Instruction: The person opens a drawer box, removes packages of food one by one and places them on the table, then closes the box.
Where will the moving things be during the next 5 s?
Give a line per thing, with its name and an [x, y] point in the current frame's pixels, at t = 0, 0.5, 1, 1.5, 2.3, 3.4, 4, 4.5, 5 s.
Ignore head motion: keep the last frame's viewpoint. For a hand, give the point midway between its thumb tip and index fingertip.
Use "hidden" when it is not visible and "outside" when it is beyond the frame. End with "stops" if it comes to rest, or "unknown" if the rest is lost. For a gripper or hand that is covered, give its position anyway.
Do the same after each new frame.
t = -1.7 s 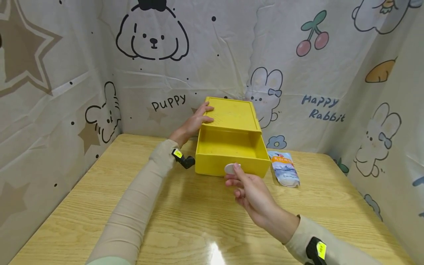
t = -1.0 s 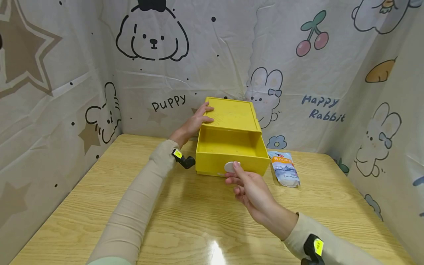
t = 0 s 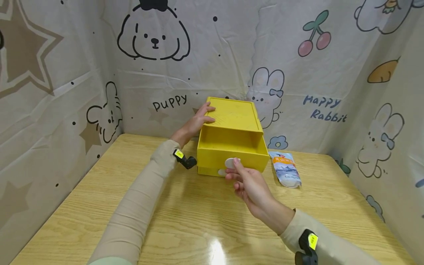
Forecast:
yellow plastic drawer with white tab: [233, 156] [233, 154] [233, 152] [232, 148] [232, 144] [231, 137] stops
right hand: [229, 164] [230, 162] [229, 159] [229, 155] [228, 150] [228, 143] [228, 142] [230, 153] [222, 155]

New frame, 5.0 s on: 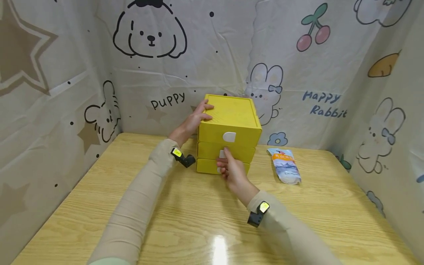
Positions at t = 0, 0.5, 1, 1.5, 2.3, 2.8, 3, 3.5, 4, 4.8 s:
yellow plastic drawer with white tab: [226, 152] [226, 153] [226, 153] [226, 154] [226, 157] [226, 159] [226, 160] stops
right hand: [221, 153] [219, 153] [219, 154] [220, 155] [219, 158] [219, 160] [219, 160] [220, 162] stops

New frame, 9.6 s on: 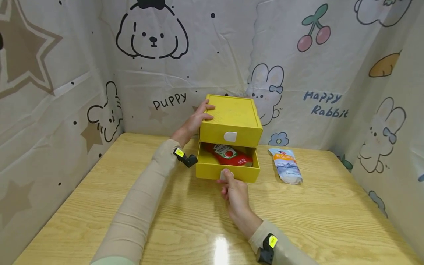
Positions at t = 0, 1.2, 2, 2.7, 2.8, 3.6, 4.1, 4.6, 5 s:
yellow plastic drawer with white tab: [228, 168] [228, 170] [229, 173] [229, 175] [229, 176] [229, 178] stops
right hand: [220, 173] [221, 177] [221, 181] [221, 185] [222, 185] [221, 194] [220, 197] [219, 199] [219, 200]

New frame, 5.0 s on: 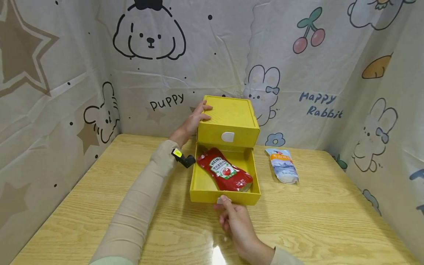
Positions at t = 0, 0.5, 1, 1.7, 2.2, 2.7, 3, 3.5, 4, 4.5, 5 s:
right hand: [217, 200] [217, 220] [221, 204] [222, 162] [220, 152] [218, 165] [219, 167] [219, 169] [217, 163] [218, 159] [221, 156]

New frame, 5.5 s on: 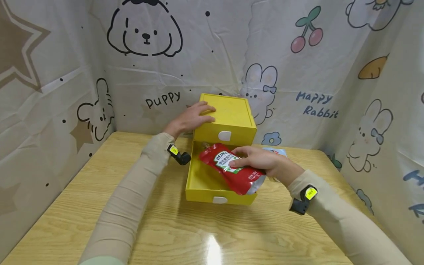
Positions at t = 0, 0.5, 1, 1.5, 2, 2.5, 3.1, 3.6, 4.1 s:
red Heinz ketchup pouch: [232, 168] [244, 166] [265, 158] [285, 155] [302, 145] [308, 147] [308, 157] [305, 163] [305, 166]
right hand: [228, 160] [240, 157] [261, 148] [281, 144] [299, 138] [304, 139] [308, 150] [305, 155] [306, 162]

